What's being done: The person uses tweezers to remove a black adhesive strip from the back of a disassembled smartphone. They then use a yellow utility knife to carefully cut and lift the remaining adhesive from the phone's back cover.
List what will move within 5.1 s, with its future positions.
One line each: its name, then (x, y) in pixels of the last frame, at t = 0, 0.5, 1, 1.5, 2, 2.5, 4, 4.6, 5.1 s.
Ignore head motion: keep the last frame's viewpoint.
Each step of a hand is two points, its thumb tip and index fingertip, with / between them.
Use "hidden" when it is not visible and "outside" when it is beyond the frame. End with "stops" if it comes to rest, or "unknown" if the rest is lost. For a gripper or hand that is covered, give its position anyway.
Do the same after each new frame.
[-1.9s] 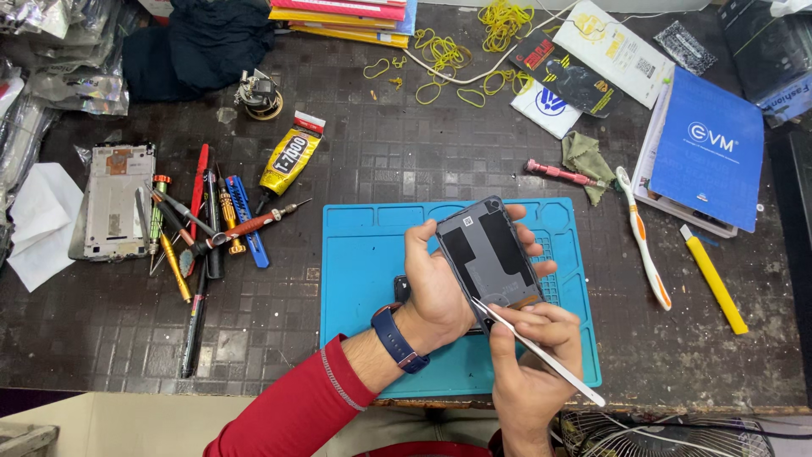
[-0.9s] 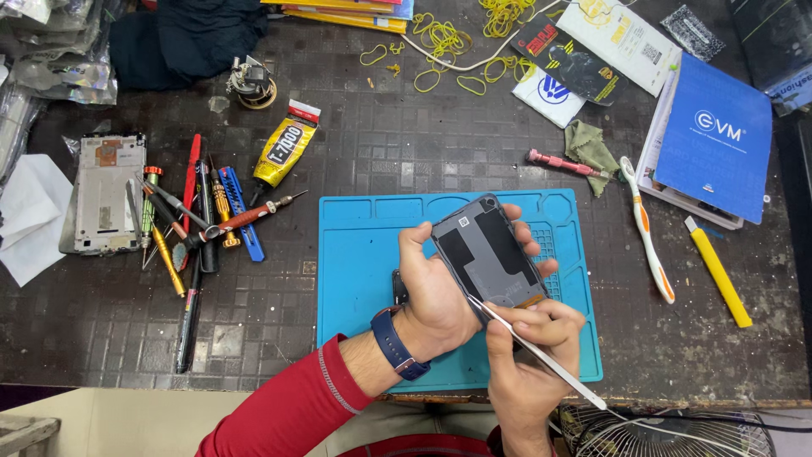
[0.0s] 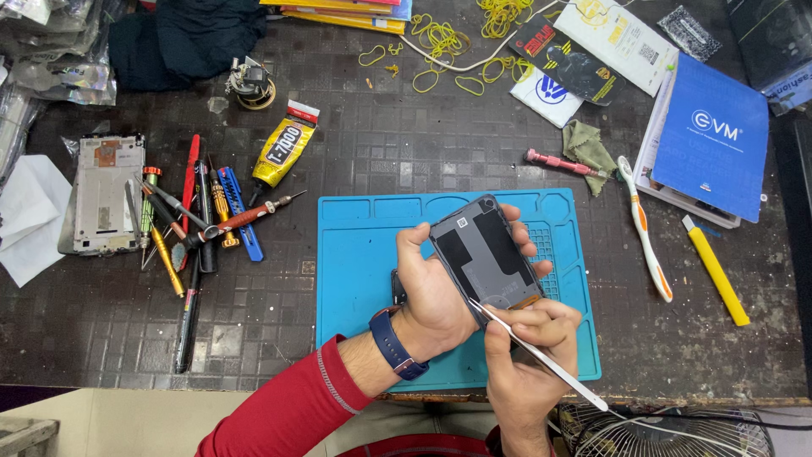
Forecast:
gray smartphone back cover: (487, 263) (486, 263) (488, 265) (485, 265) (483, 263) (484, 263) (510, 291) (552, 277) (570, 276)
long metal tweezers: (538, 354) (535, 354) (544, 355) (535, 351) (534, 352) (534, 353) (548, 331) (593, 309) (605, 297)
left hand: (425, 218)/(512, 214) (424, 217)/(510, 215) (427, 221)/(512, 218) (426, 220)/(511, 217) (422, 216)/(511, 214) (422, 217)/(514, 211) (474, 204)/(534, 232) (527, 258)/(512, 222) (551, 286)/(557, 270)
right hand: (490, 318)/(518, 332) (485, 318)/(513, 332) (495, 322)/(527, 332) (486, 319)/(513, 331) (481, 330)/(498, 320) (482, 328)/(498, 320) (494, 315)/(509, 300) (536, 293)/(549, 284) (555, 283)/(564, 277)

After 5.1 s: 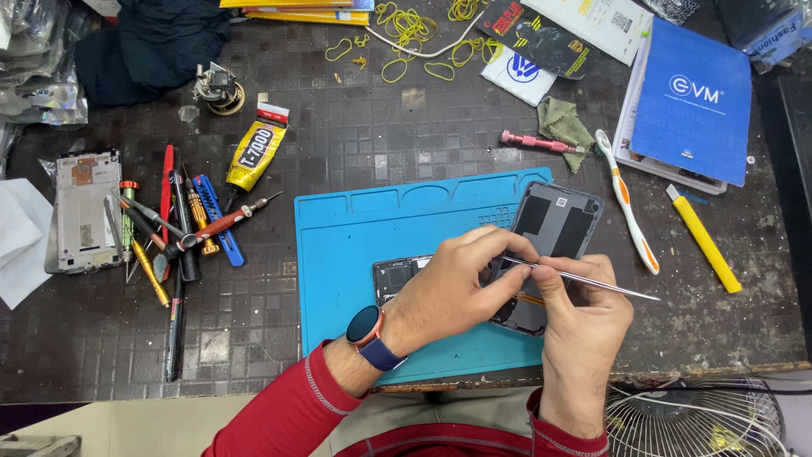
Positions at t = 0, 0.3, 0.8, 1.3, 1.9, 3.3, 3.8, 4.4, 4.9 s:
gray smartphone back cover: (543, 259) (536, 267) (535, 271) (533, 268) (537, 264) (541, 265) (537, 273) stops
long metal tweezers: (581, 278) (579, 277) (578, 279) (573, 278) (570, 280) (567, 289) (564, 299) stops
left hand: (525, 271)/(531, 254) (526, 268)/(527, 258) (528, 267)/(529, 254) (522, 268)/(527, 256) (525, 281)/(532, 251) (522, 282)/(529, 252) (524, 290)/(525, 221) (521, 292)/(525, 227) (522, 295)/(524, 234)
right hand: (533, 267)/(542, 260) (535, 268)/(542, 259) (583, 285)/(659, 287) (549, 278)/(552, 264) (556, 282)/(552, 264) (546, 290)/(546, 273) (544, 295)/(555, 286) stops

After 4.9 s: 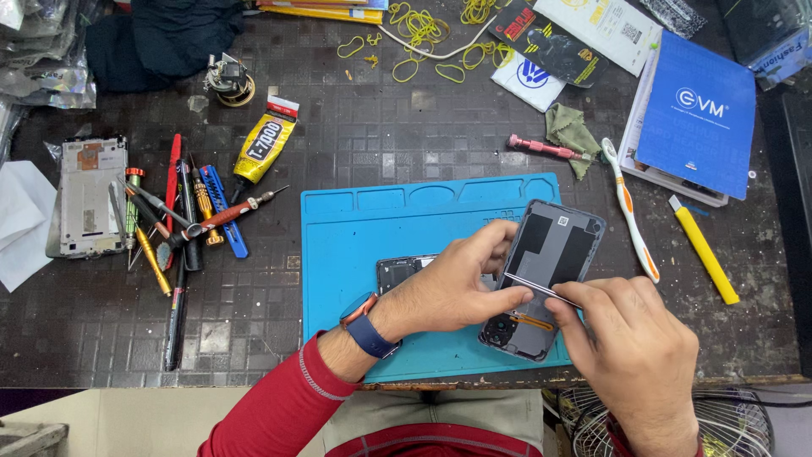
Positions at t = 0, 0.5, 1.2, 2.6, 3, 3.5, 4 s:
left hand: (528, 298)/(531, 239) (527, 298)/(532, 240) (527, 302)/(530, 245) (528, 306)/(537, 253) stops

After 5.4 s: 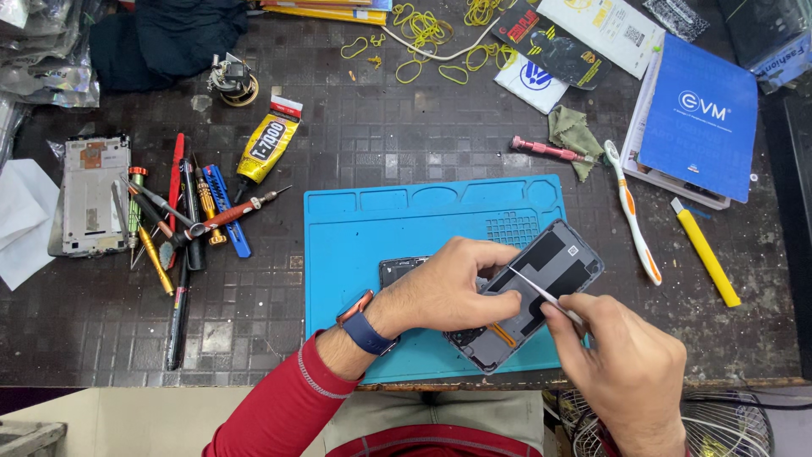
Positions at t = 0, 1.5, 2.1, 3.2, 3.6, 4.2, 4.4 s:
left hand: (513, 299)/(539, 273) (511, 299)/(536, 273) (512, 300)/(537, 276) (513, 301)/(538, 275) (513, 302)/(537, 280) (512, 303)/(529, 287) (510, 303)/(528, 285)

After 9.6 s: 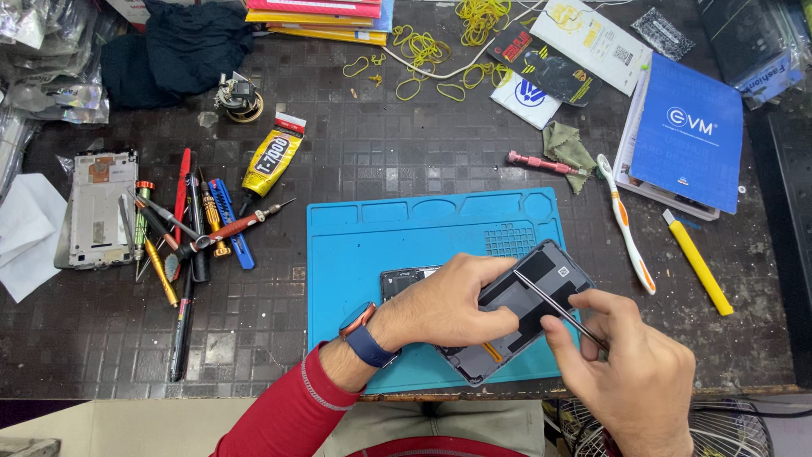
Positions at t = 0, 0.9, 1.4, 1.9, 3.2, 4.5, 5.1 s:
right hand: (551, 315)/(578, 302) (555, 314)/(581, 301) (560, 313)/(579, 309) (561, 315)/(580, 311) (568, 311)/(584, 311) stops

